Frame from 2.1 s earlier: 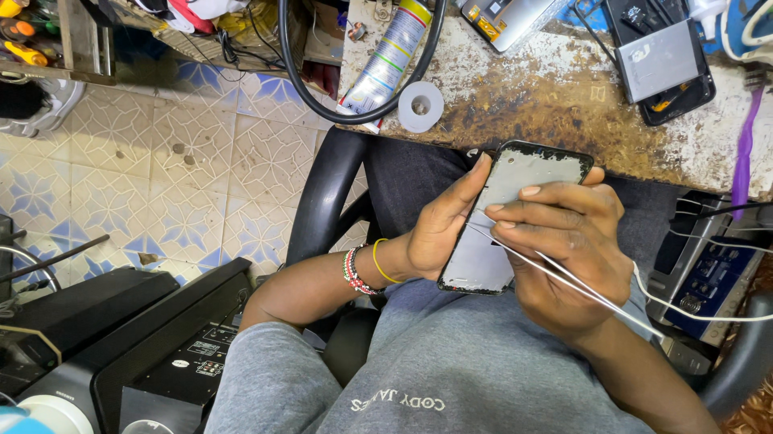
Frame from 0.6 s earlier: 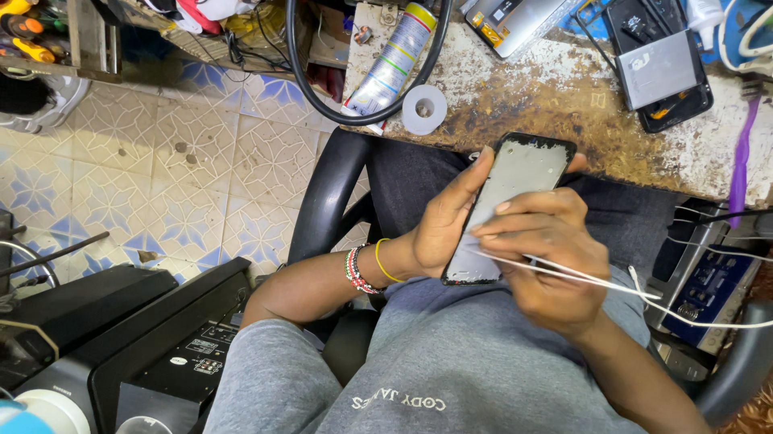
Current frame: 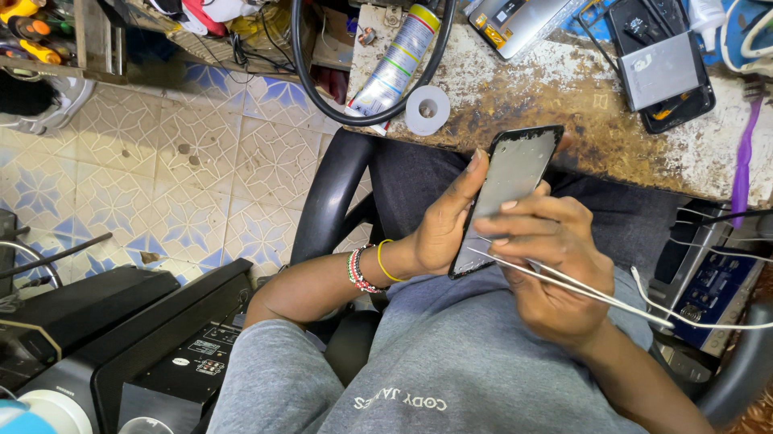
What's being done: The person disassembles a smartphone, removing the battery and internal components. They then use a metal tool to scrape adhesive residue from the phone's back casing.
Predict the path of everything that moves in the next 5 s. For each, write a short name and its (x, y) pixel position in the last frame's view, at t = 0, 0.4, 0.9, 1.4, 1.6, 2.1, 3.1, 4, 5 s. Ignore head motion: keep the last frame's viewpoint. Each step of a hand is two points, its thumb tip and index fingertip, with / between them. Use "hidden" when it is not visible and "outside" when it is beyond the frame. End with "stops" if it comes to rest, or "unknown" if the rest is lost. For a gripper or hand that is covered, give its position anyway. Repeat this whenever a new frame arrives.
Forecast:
black phone casing with grey inner plate: (505, 199) (504, 203) (506, 208) (514, 216) stops
metal tweezers: (572, 285) (562, 286) (582, 275) (567, 286) (559, 284) (556, 282) (560, 269) (564, 273) (558, 280)
right hand: (497, 260)/(498, 258) (500, 253)/(498, 252) (509, 248)/(506, 246) (507, 246)/(503, 244) (502, 245)/(496, 243) (500, 244)/(494, 242) (499, 235)/(494, 234) (500, 238)/(497, 236) (493, 243)/(488, 245)

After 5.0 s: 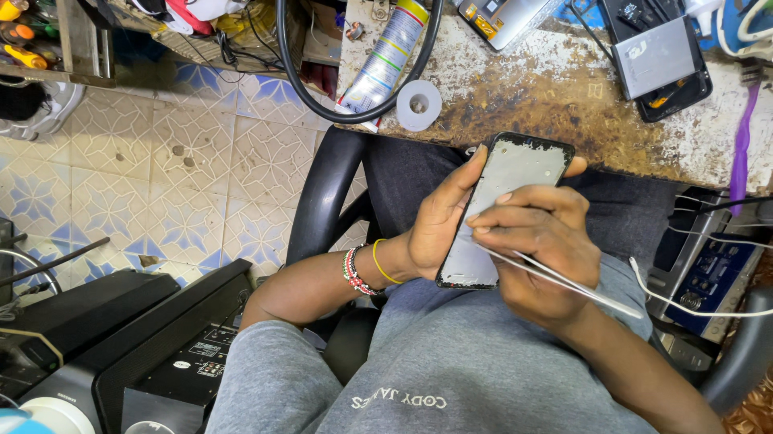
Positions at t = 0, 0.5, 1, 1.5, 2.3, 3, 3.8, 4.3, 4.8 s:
black phone casing with grey inner plate: (504, 211) (504, 206) (504, 208) (491, 187) stops
metal tweezers: (553, 276) (544, 283) (555, 272) (530, 293) (533, 297) (560, 283) (480, 299) (531, 283) (522, 291)
left hand: (482, 161)/(523, 197) (488, 157)/(508, 210) (487, 159)/(534, 187) (469, 132)/(558, 147) (464, 136)/(563, 145) (468, 144)/(545, 157) (454, 147)/(544, 133) (460, 150)/(525, 163) (460, 149)/(531, 164)
right hand: (487, 239)/(482, 242) (477, 256)/(467, 258) (483, 238)/(478, 241) (468, 259)/(460, 262) (470, 256)/(467, 258) (484, 250)/(477, 248) (479, 239)/(463, 217) (494, 230)/(471, 203) (488, 232)/(470, 217)

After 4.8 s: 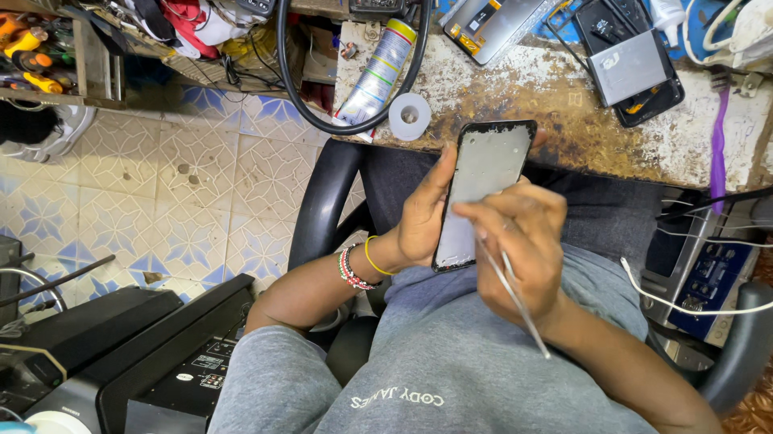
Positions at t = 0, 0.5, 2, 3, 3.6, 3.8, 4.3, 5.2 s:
black phone casing with grey inner plate: (483, 194) (484, 194) (499, 209) (505, 220) (498, 217) (495, 217) (483, 200) (479, 192)
metal tweezers: (510, 285) (591, 281) (531, 299) (539, 257) (541, 256) (539, 261) (526, 266) (530, 262)
left hand: (449, 156)/(515, 168) (450, 154)/(512, 176) (461, 167)/(519, 203) (473, 175)/(534, 194) (471, 173)/(527, 197) (466, 169)/(511, 199) (459, 158)/(485, 198) (455, 150)/(514, 167)
right hand: (477, 230)/(459, 217) (493, 251)/(490, 234) (486, 256)/(498, 251) (508, 240)/(505, 233) (505, 227)/(497, 228) (488, 241)/(481, 240) (480, 246)/(471, 243) (471, 237)/(460, 245)

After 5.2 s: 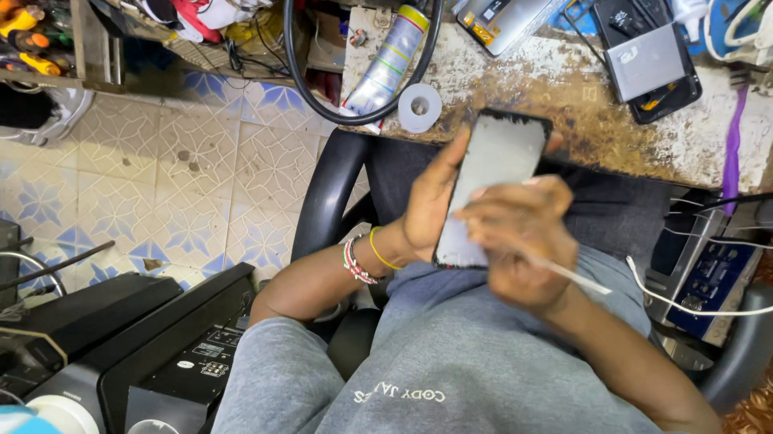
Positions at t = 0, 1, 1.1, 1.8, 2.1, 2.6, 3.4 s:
black phone casing with grey inner plate: (490, 189) (494, 188) (494, 187) (490, 186) (492, 186) (491, 184) (473, 168)
metal tweezers: (543, 262) (564, 233) (502, 221) (497, 257) (507, 226) (507, 223) (482, 204)
left hand: (468, 145)/(528, 164) (464, 143)/(545, 158) (466, 144)/(532, 161) (459, 139)/(547, 140) (458, 142)/(544, 142) (454, 143)/(548, 135) (459, 125)/(523, 160)
right hand: (483, 235)/(472, 242) (504, 267)/(489, 231) (487, 249)/(472, 225) (467, 246)/(456, 236) (478, 231)/(466, 215) (487, 236)/(469, 208) (470, 205)/(459, 192)

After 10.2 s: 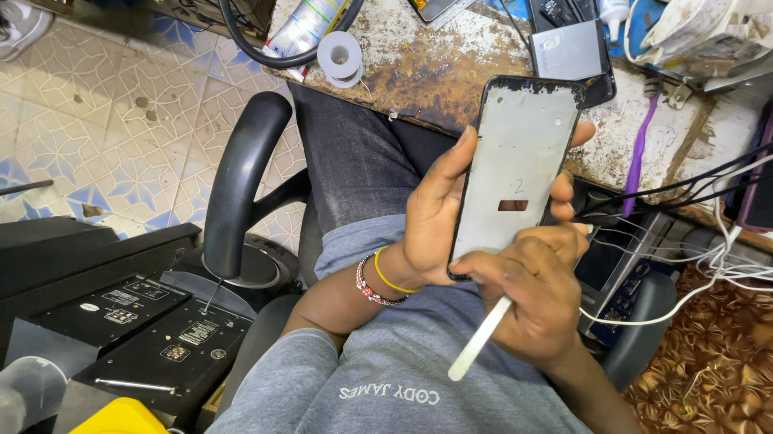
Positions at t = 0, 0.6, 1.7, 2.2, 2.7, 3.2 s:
black phone casing with grey inner plate: (516, 178) (518, 170) (517, 173) (510, 173) (488, 165) (465, 154)
metal tweezers: (488, 325) (547, 333) (524, 339) (519, 330) (513, 296) (538, 324)
left hand: (470, 141)/(581, 141) (468, 139)/(592, 149) (465, 140)/(594, 152) (466, 138)/(584, 149) (448, 125)/(573, 119) (404, 125)/(538, 102)
right hand: (480, 272)/(462, 268) (510, 326)/(502, 301) (490, 310)/(477, 301) (481, 304)/(462, 297) (488, 287)/(467, 269) (509, 320)/(515, 282)

